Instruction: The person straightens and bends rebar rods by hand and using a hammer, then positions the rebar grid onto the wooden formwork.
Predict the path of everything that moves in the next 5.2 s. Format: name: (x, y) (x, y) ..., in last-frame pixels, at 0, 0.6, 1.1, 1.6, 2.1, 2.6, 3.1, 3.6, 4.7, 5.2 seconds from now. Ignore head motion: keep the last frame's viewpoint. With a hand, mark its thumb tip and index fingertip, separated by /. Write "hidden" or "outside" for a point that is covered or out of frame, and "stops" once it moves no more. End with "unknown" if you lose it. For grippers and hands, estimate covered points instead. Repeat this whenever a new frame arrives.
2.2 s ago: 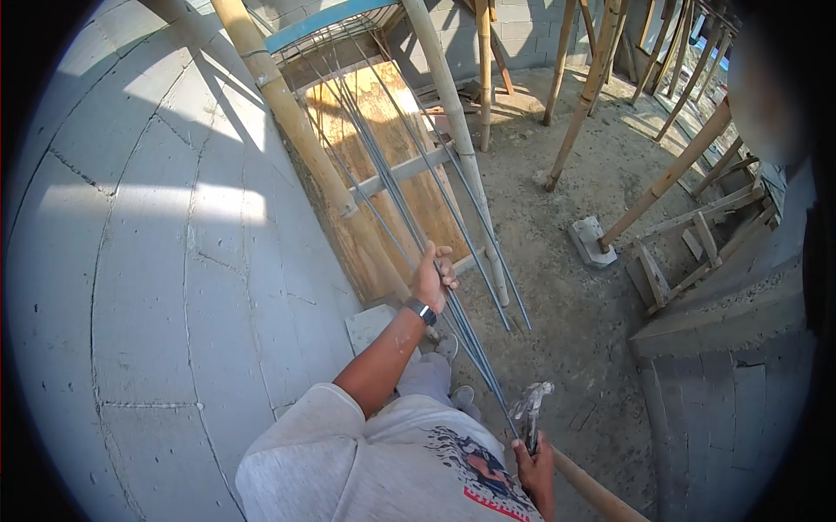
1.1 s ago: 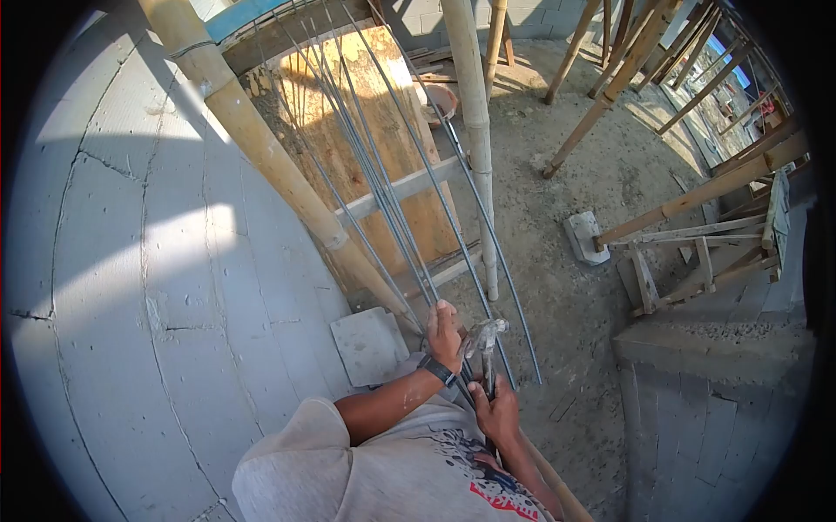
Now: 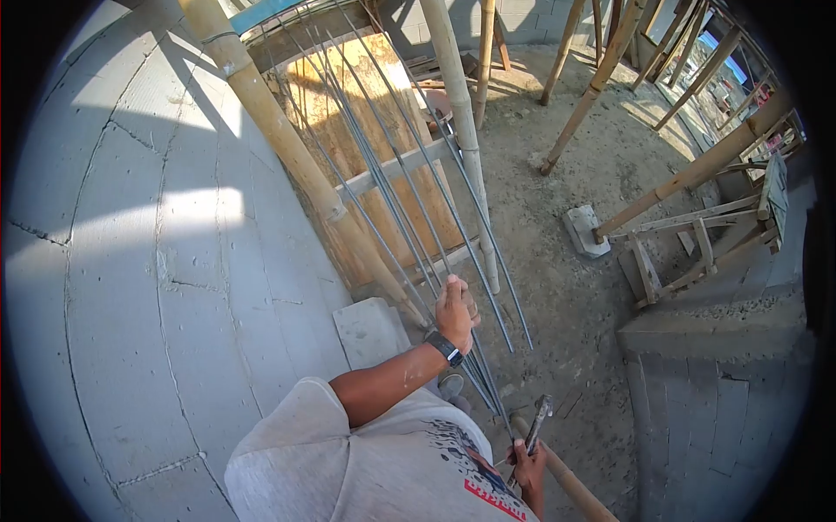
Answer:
metal claw hammer: (534, 431) (547, 492) (543, 500) (554, 516) (554, 513) (544, 506) (546, 504) (548, 503) (540, 505) (542, 508)
bundle of long steel rebar rods: (405, 228) (421, 259) (433, 276) (454, 317) (445, 306) (452, 316) (443, 303) (443, 309) (458, 312) (456, 310)
left hand: (451, 277)/(463, 290) (449, 281)/(460, 290) (456, 305)/(465, 322) (471, 335)/(478, 339) (457, 339)/(464, 349) (464, 334)/(475, 357) (462, 331)/(469, 332) (468, 326)/(470, 328) (477, 323)/(489, 343) (474, 327)/(485, 349)
right hand: (519, 439)/(518, 446) (533, 500)/(534, 507) (533, 513)/(534, 521) outside outside (538, 521)/(533, 516) (538, 511)/(536, 506) (538, 507)/(537, 503) (528, 518)/(526, 519) (531, 512)/(530, 512)

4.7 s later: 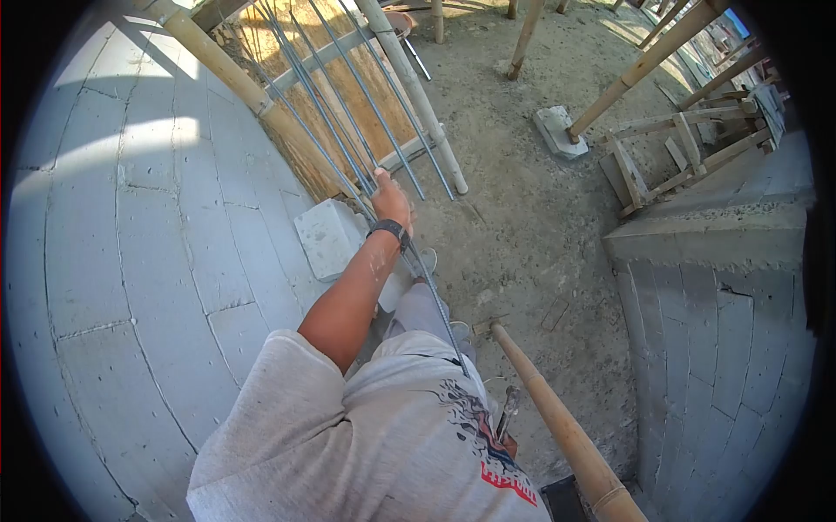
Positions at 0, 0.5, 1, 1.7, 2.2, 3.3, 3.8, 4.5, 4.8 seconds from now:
bundle of long steel rebar rods: (355, 157) (349, 153) (344, 149) (353, 156) (351, 151) (341, 140) (348, 148) (353, 150) (353, 153)
left hand: (379, 168)/(397, 190) (372, 169)/(388, 193) (367, 174)/(381, 196) (375, 177)/(388, 196) (373, 170)/(385, 194) (362, 170)/(381, 184) (369, 167)/(378, 177) (376, 168)/(383, 177) (377, 166)/(384, 178)
right hand: (491, 433)/(490, 435) (493, 424)/(492, 425) (493, 402)/(492, 404) (494, 414)/(493, 417) (490, 429)/(489, 432) (495, 392)/(489, 396) (491, 398)/(486, 402) (489, 409)/(484, 414) (488, 411)/(482, 415)

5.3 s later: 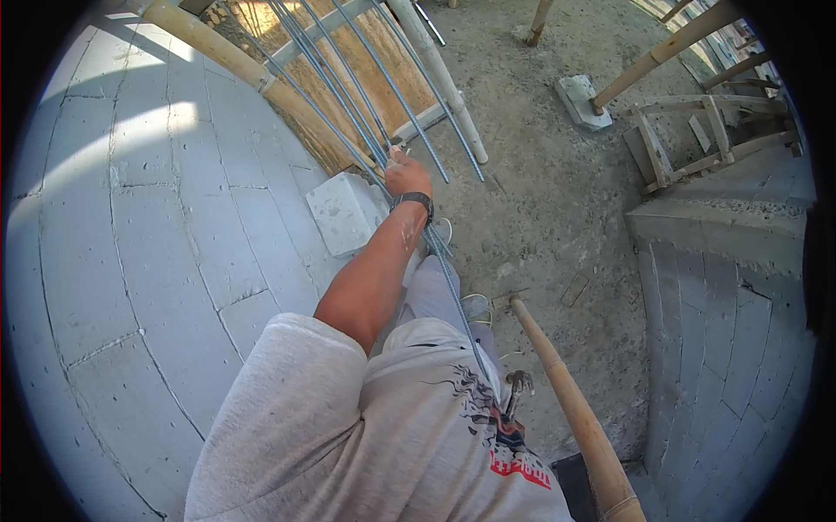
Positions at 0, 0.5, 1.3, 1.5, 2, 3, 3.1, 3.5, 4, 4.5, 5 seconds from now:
metal claw hammer: (513, 397) (515, 392) (481, 230) (482, 255) (456, 204) (384, 83) (394, 97) (427, 132) (414, 138) (392, 150) (394, 162)
bundle of long steel rebar rods: (366, 130) (365, 127) (300, 68) (298, 55) (284, 26) (291, 39) (291, 39) (291, 39) (291, 39) (298, 37) (307, 44)
single steel rebar rod: (398, 94) (398, 94) (398, 94) (398, 94) (398, 94) (315, 9) (320, 12) (323, 12) (345, 21) (370, 30) (370, 30)
left hand: (394, 147)/(402, 160) (393, 139)/(403, 152) (339, 55)/(360, 60) (303, 5)/(320, 7) outside outside outside outside outside outside (299, 4)/(308, 12)
right hand: (500, 415)/(493, 418) (499, 411)/(492, 412) (460, 246)/(458, 260) (467, 266)/(464, 280) (441, 213)/(442, 234) (366, 102)/(371, 116) (376, 110)/(381, 122) (407, 158)/(409, 187) (394, 160)/(402, 178) (372, 171)/(382, 181) (378, 181)/(383, 193)

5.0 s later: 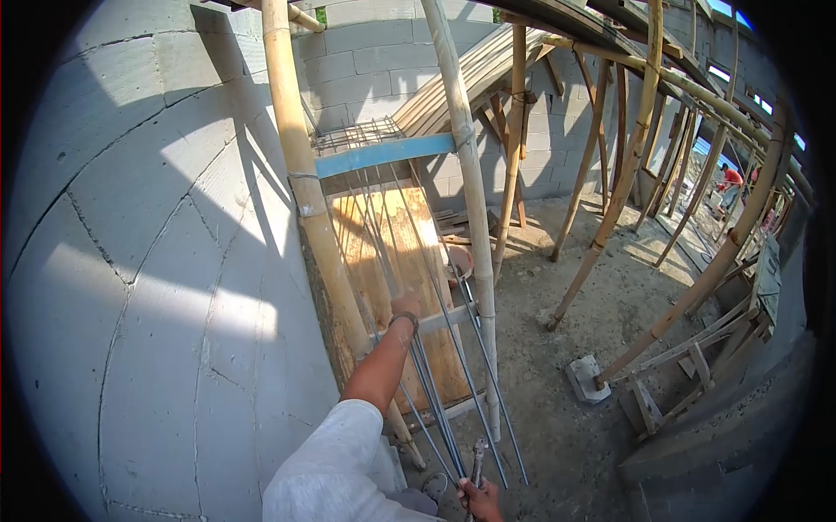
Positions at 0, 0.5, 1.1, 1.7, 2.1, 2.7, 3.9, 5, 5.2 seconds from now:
metal claw hammer: (477, 470) (483, 466) (490, 486) (496, 495) (483, 504) (513, 521) (560, 500) (464, 502) (465, 500)
bundle of long steel rebar rods: (411, 337) (409, 335) (415, 351) (414, 357) (417, 360) (423, 382) (423, 382) (422, 383) (420, 375)
single steel rebar rod: (453, 333) (453, 333) (453, 333) (453, 333) (453, 333) (475, 378) (492, 386) (489, 397) (489, 397)
single steel rebar rod: (481, 337) (481, 337) (481, 337) (481, 337) (481, 337) (481, 337) (492, 374) (491, 380) (491, 380)
left hand: (410, 287)/(412, 297) (432, 338)/(446, 346) (442, 369)/(445, 377) (444, 366)/(452, 384) (436, 354)/(443, 370) (451, 369)/(462, 387) (480, 359)/(494, 371) (413, 387)/(421, 389) (422, 393)/(422, 394)
right hand: (462, 481)/(462, 489) (479, 476)/(477, 486) (475, 502)/(486, 497) (478, 509)/(479, 515) (471, 513)/(466, 521) (498, 518)/outside (547, 511)/(560, 506) (448, 507)/(455, 511) (447, 503)/(452, 508)

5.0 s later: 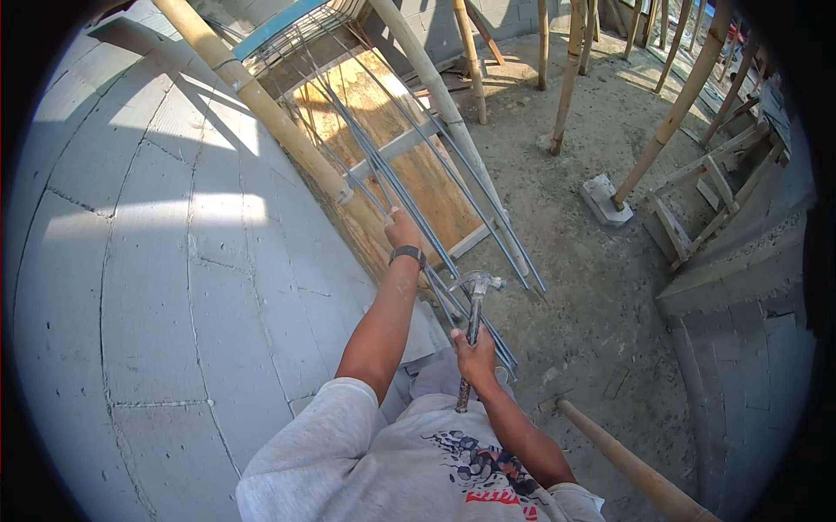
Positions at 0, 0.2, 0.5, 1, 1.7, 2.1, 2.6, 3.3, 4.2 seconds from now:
metal claw hammer: (474, 324) (478, 324) (473, 328) (506, 298) (498, 315) (539, 294) (520, 272) (549, 194) (474, 207)
bundle of long steel rebar rods: (402, 202) (400, 196) (399, 197) (402, 195) (402, 196) (405, 203) (405, 203) (403, 196) (375, 170)
single steel rebar rod: (464, 189) (464, 189) (464, 189) (464, 189) (464, 189) (436, 178) (412, 135) (412, 135) (387, 119)
single steel rebar rod: (479, 187) (479, 187) (479, 187) (479, 187) (479, 187) (479, 187) (479, 187) (472, 138) (459, 147)
left hand: (392, 208)/(404, 210) (401, 209)/(405, 213) (396, 212)/(399, 215) (411, 173)/(425, 175) (410, 197)/(424, 199) (438, 181)/(453, 190) (449, 212)/(462, 217) (442, 207)/(441, 211) (425, 90)/(431, 99)
right hand: (456, 331)/(467, 337) (458, 330)/(468, 337) (453, 333)/(463, 340) (492, 300)/(497, 314) (483, 322)/(488, 332) (528, 307)/(535, 307) (508, 282)/(515, 285) (536, 213)/(552, 216) (452, 218)/(465, 223)

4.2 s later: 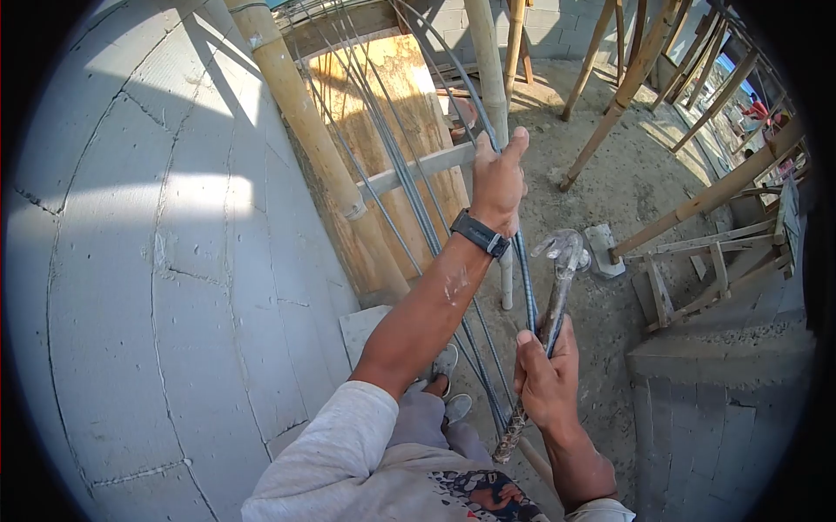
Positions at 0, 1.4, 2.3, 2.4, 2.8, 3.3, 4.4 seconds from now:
metal claw hammer: (551, 324) hidden (646, 233) (634, 215) (606, 163) (518, 47) outside
bundle of long steel rebar rods: (421, 215) (459, 202) (288, 275) stops
left hand: (520, 137)/(513, 143) (537, 331)/(487, 312) (624, 216)/(605, 197) (621, 209)/(600, 194) (570, 116)/(552, 109) (475, 29)/(465, 29) outside
right hand: (526, 332)/(534, 337) (598, 372)/(601, 373) (644, 236)/(645, 242) (635, 223)/(637, 227) (609, 167)/(613, 173) (526, 52)/(529, 53) outside

